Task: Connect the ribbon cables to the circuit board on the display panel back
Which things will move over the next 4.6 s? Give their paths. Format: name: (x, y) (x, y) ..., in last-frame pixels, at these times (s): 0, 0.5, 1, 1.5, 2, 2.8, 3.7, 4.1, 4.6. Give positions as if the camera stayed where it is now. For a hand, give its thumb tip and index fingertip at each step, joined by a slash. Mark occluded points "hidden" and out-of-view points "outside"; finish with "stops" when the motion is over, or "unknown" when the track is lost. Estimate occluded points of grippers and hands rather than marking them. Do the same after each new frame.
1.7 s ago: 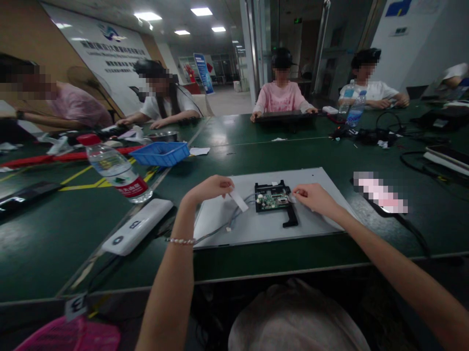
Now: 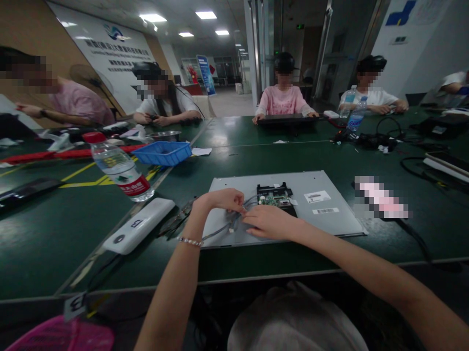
white flat ribbon strip: (241, 212) (243, 211) (244, 210) (244, 211) (241, 209) (233, 201) (231, 193) stops
left hand: (244, 213)/(238, 209) (237, 210)/(237, 209) (242, 211)/(235, 207) (244, 211)/(236, 207) (231, 205)/(227, 204) (230, 192)/(231, 194) (271, 195)/(269, 183) stops
right hand: (248, 233)/(245, 226) (251, 236)/(249, 230) (248, 231)/(247, 223) (247, 234)/(250, 226) (249, 235)/(254, 228) (300, 195)/(296, 194) (315, 189)/(313, 188) (287, 188)/(282, 182) (285, 181)/(282, 182)

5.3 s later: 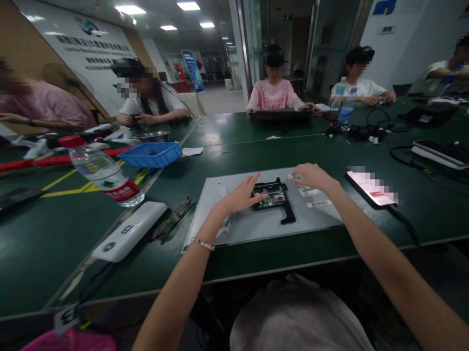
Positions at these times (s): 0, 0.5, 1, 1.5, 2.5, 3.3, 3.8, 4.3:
left hand: (265, 196)/(261, 172) (262, 213)/(262, 177) stops
right hand: (294, 180)/(291, 176) (293, 177)/(291, 178) (283, 173)/(279, 173) (273, 182)/(271, 183) (273, 183)/(270, 184) (302, 189)/(296, 184) (301, 185)/(297, 180) (304, 184)/(302, 184)

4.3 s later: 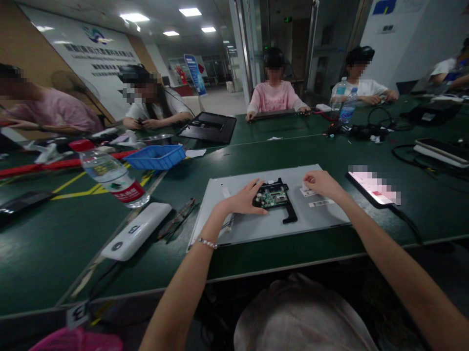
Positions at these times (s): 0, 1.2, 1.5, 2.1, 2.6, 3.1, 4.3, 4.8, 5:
white flat ribbon strip: (226, 193) (226, 193) (226, 193) (226, 193) (232, 200) (233, 193) (244, 204) stops
left hand: (266, 214)/(264, 180) (279, 204)/(284, 183) (285, 203)/(293, 198) (285, 205)/(292, 198) (230, 189)/(228, 180) (227, 184)/(227, 184) (246, 204)/(245, 203) stops
right hand: (306, 184)/(304, 184) (293, 195)/(291, 192) (293, 196)/(292, 193) (292, 198)/(293, 199) (293, 190)/(292, 192) (294, 190)/(292, 192) (364, 299)/(348, 281) unknown

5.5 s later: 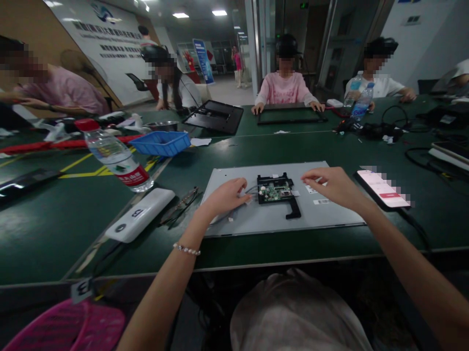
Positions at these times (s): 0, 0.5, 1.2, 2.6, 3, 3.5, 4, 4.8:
white flat ribbon strip: (245, 196) (245, 197) (247, 198) (235, 189) stops
left hand: (251, 196)/(246, 192) (253, 203)/(245, 194) (251, 199)/(245, 195) (228, 182)/(233, 177) (229, 182)/(233, 175) (230, 180)/(233, 172) (254, 182)/(258, 171) (269, 183)/(270, 177)
right hand: (308, 182)/(300, 180) (298, 195)/(295, 190) (297, 194)/(293, 190) (276, 176)/(273, 177) (294, 171)/(290, 171) (294, 175)/(292, 173) stops

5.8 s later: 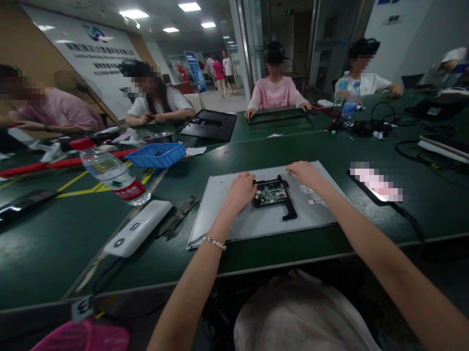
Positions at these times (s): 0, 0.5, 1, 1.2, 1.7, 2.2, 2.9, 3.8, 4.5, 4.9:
left hand: (257, 184)/(257, 179) (257, 184)/(259, 181) (256, 184)/(259, 180) (257, 182)/(259, 177) (279, 195)/(282, 189) (277, 191)/(279, 181) (282, 194)/(289, 187) (286, 202)/(291, 195) (272, 189)/(275, 179) (231, 184)/(227, 172)
right hand: (291, 172)/(287, 172) (275, 177)/(273, 179) (275, 181)/(273, 181) (276, 179)/(273, 177) (312, 181)/(308, 177) (310, 190)/(306, 188) (295, 190)/(290, 191) (293, 194)/(289, 194) (295, 189)/(291, 189) (295, 189)/(292, 193)

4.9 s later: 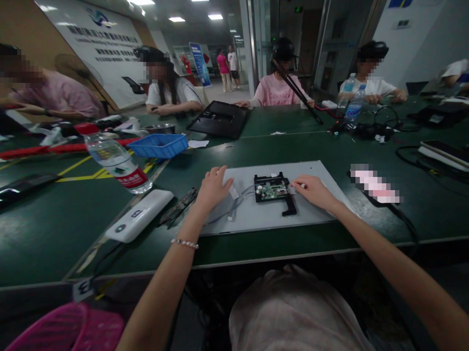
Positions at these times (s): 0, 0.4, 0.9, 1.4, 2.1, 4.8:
left hand: (233, 178)/(229, 166) (234, 184)/(234, 174) (229, 180)/(234, 177) (236, 184)/(241, 183) (237, 190)/(240, 185) (251, 175)/(256, 162)
right hand: (295, 185)/(292, 189) (295, 185)/(292, 189) (295, 185)/(291, 189) (295, 185)/(292, 188) (251, 215)/(239, 208) (249, 224)/(246, 217)

